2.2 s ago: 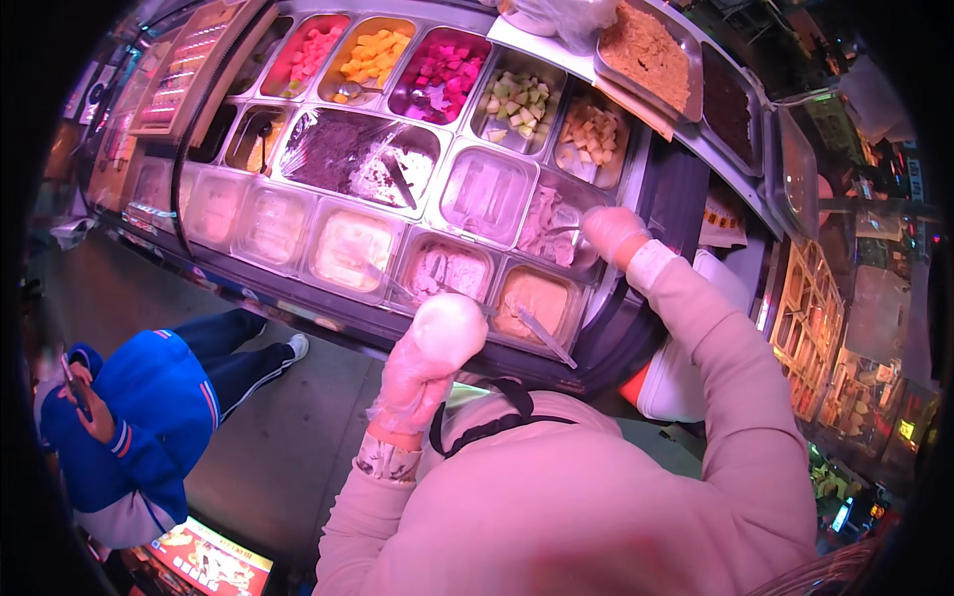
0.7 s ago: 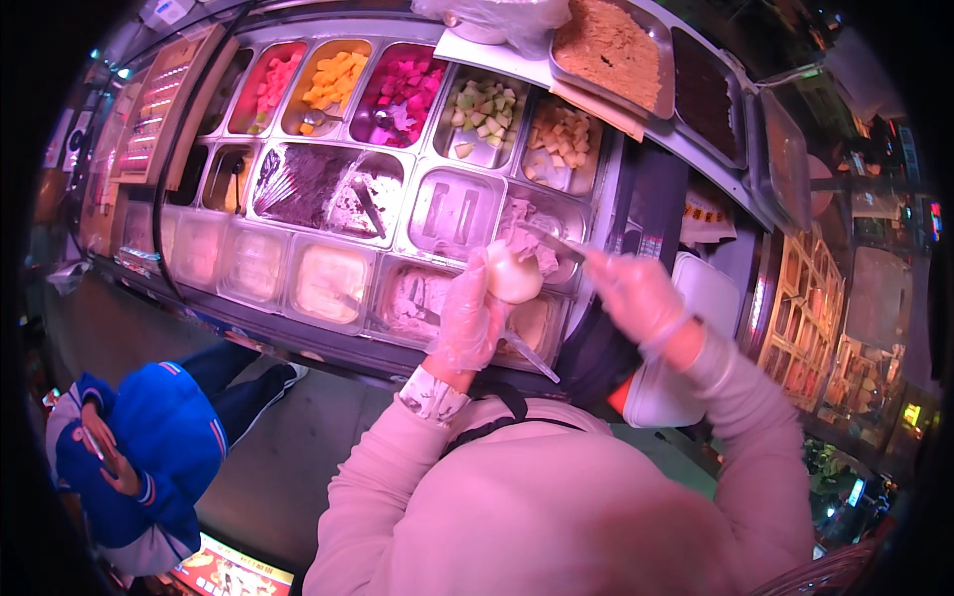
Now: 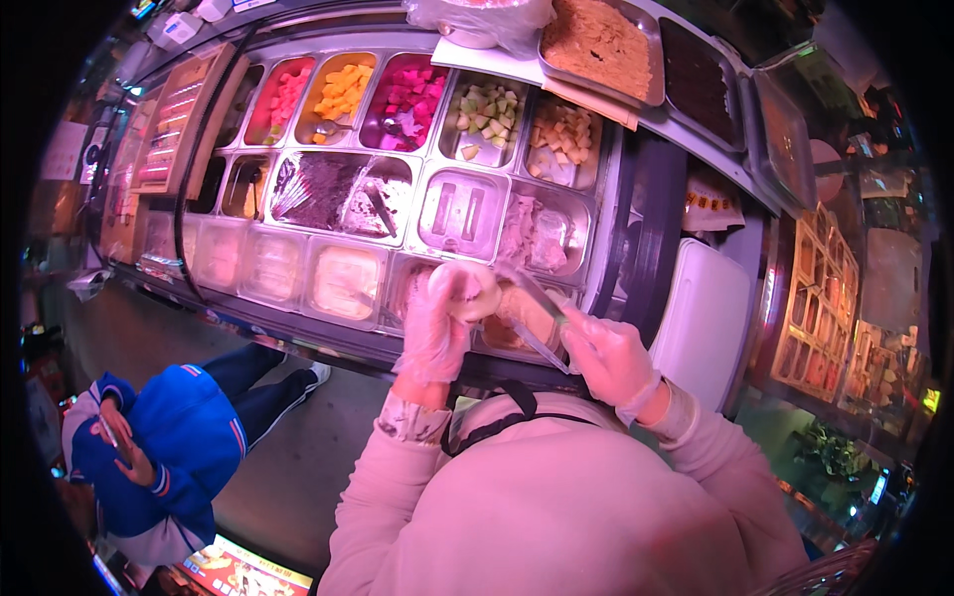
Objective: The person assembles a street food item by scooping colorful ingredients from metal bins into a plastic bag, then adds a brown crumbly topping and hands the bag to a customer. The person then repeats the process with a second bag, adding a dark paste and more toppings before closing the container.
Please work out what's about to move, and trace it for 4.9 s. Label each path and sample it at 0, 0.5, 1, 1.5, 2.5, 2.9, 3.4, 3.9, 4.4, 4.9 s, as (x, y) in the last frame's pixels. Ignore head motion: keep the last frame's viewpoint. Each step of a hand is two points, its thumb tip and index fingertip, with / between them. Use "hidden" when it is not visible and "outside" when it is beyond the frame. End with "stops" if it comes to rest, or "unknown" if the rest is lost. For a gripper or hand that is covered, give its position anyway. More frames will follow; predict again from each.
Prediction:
white round dough wrapper with filling: (467, 291) (431, 307) (440, 313) (446, 297) (476, 255) (441, 268) (436, 284) (441, 290) (436, 288) (497, 255)
metal spatula for lilac paste: (531, 289) (555, 247) (566, 259) (557, 258) (531, 308) (568, 237) (557, 251) (552, 260) (559, 269) (565, 285)
left hand: (441, 269)/(457, 275) (393, 294)/(416, 301) (445, 315)/(433, 288) (430, 298)/(449, 300) (503, 260)/(480, 232) (443, 275)/(447, 246) (442, 293)/(434, 266) (455, 300)/(445, 272) (392, 286)/(421, 264) (530, 272)/(510, 233)
right hand: (572, 337)/(563, 310) (576, 258)/(579, 261) (584, 268)/(585, 268) (581, 271)/(578, 273) (554, 343)/(537, 324) (588, 254)/(586, 255) (579, 267)/(579, 268) (569, 275)/(566, 277) (567, 268)/(567, 269) (589, 335)/(583, 297)

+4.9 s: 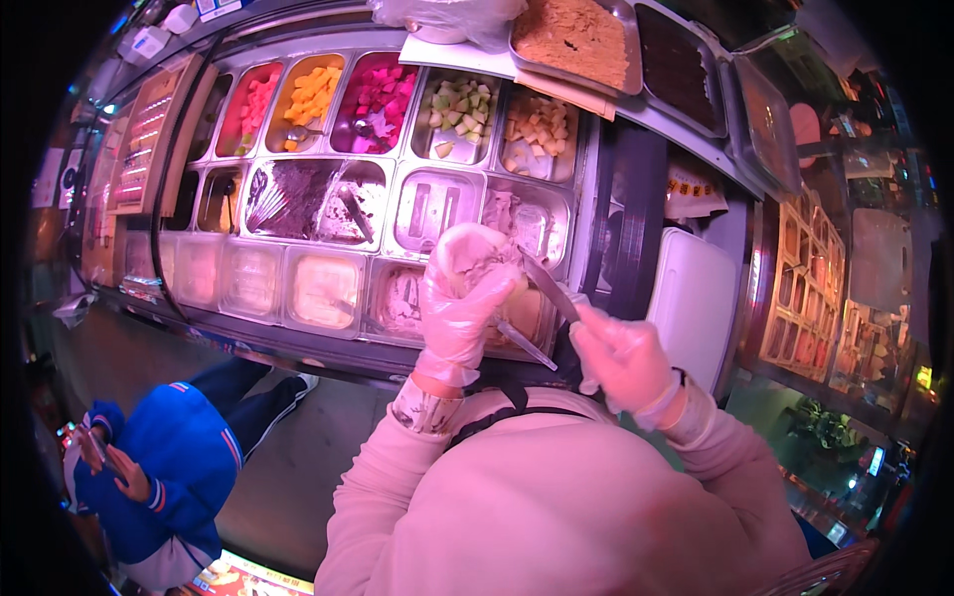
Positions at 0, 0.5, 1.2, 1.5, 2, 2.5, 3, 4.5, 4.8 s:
white round dough wrapper with filling: (475, 259) (449, 268) (436, 278) (436, 271) (424, 287) (412, 290) (425, 259) (287, 417) (262, 391)
metal spatula for lilac paste: (547, 285) (561, 280) (510, 300) (501, 312) (546, 233) (553, 247) (527, 236) hidden hidden
metal spatula for dark paste: (356, 213) (356, 213) (356, 213) (356, 213) (356, 213) (356, 213) (356, 213) (366, 185) (346, 200)
left hand: (510, 274)/(487, 236) (465, 258)/(449, 247) (443, 269)/(437, 247) (472, 266)/(440, 246) (408, 287)/(415, 264) (388, 304)/(400, 263) (402, 278)/(409, 235) (304, 421)/(289, 398) (276, 406)/(264, 369)
right hand: (573, 335)/(566, 296) (587, 338)/(584, 288) (543, 348)/(527, 309) (519, 359)/(503, 324) (582, 235)/(577, 236) (570, 244)/(573, 242) (571, 258)/(558, 248) (381, 191)/(387, 189) (372, 210)/(373, 210)

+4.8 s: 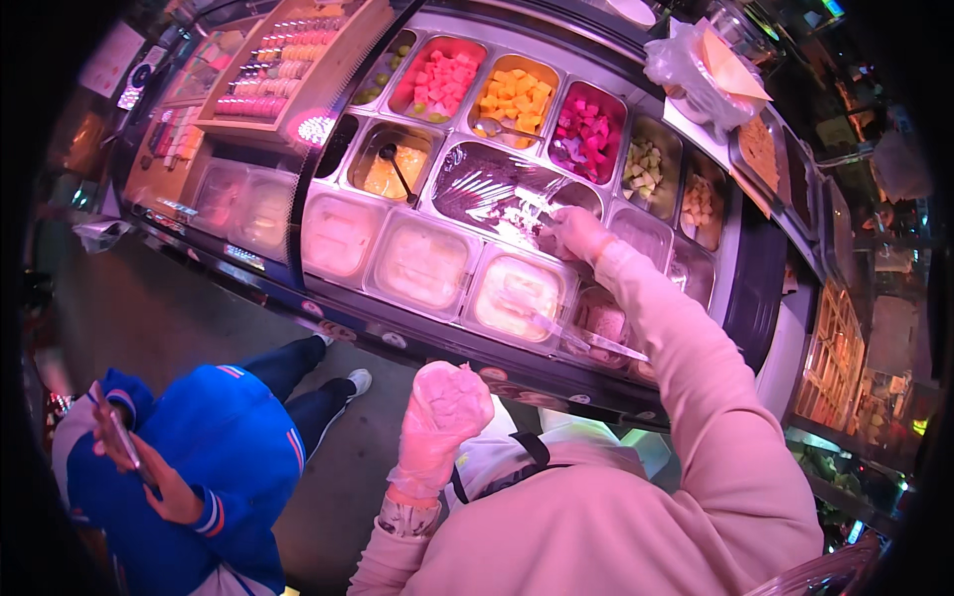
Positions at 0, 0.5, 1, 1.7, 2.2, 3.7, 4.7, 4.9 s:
white round dough wrapper with filling: (453, 398) (494, 358) (496, 343) (583, 261) (585, 298) (537, 286) (512, 276) (530, 284)
metal spatula for dark paste: (544, 213) (514, 213) (564, 231) (661, 274) (683, 314) (695, 337) (637, 327) (611, 317)
left hand: (478, 418)/(455, 372) (508, 384)/(499, 334) (492, 350)/(501, 326) (611, 277)/(602, 247) (583, 269)/(587, 271) (505, 311)/(520, 247) (538, 290)/(502, 243) (540, 289)/(519, 250)
right hand: (549, 229)/(546, 229) (531, 237)/(528, 227) (524, 231)/(527, 233) (657, 295)/(658, 310) (669, 327)/(668, 339) (683, 361)/(659, 366) (645, 382)/(628, 348) (632, 357)/(605, 352)

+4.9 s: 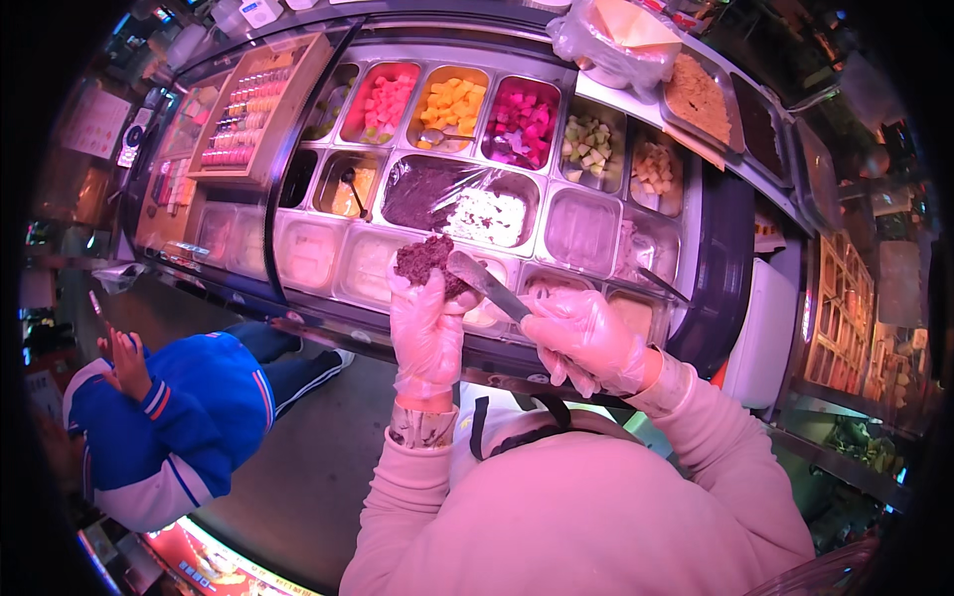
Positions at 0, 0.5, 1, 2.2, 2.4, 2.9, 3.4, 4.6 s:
white round dough wrapper with filling: (435, 271) (397, 290) (418, 312) (566, 359) (578, 360) (603, 316) (602, 291) (604, 285)
metal spatula for dark paste: (490, 288) (504, 221) (513, 229) stops
metal spatula for tan cream: (633, 343) (633, 343) (633, 343) (620, 316) (610, 332) (662, 318) (631, 334) (638, 315)
left hand: (441, 274)/(425, 243) (395, 286)/(383, 266) (423, 318)/(404, 282) (523, 342)/(555, 320) (536, 335)/(568, 319) (563, 289)/(600, 285) (556, 262)/(595, 254) (548, 246)/(601, 250)
right hand: (530, 325)/(511, 324) (522, 236)/(522, 249) (601, 245)/(607, 255) (622, 331)/(624, 331) (621, 342)/(620, 340) (664, 352)/(659, 335) (625, 382)/(630, 341) (665, 350)/(649, 361)

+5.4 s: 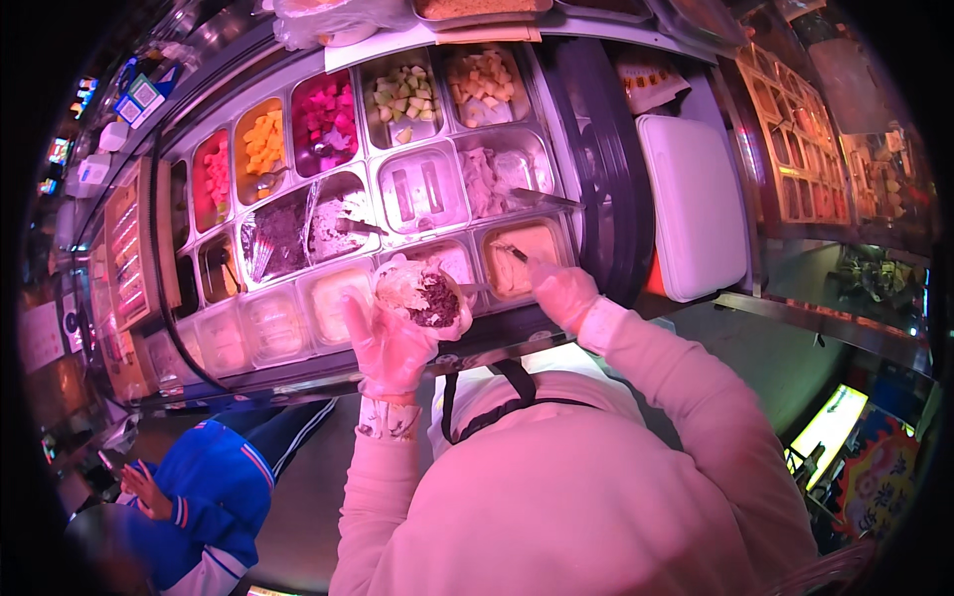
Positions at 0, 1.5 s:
white round dough wrapper with filling: (423, 297) (449, 268)
metal spatula for tan cream: (519, 255) (542, 251)
left hand: (340, 297)/(399, 259) (367, 280)/(423, 229)
right hand: (541, 276)/(534, 266) (602, 304)/(591, 277)

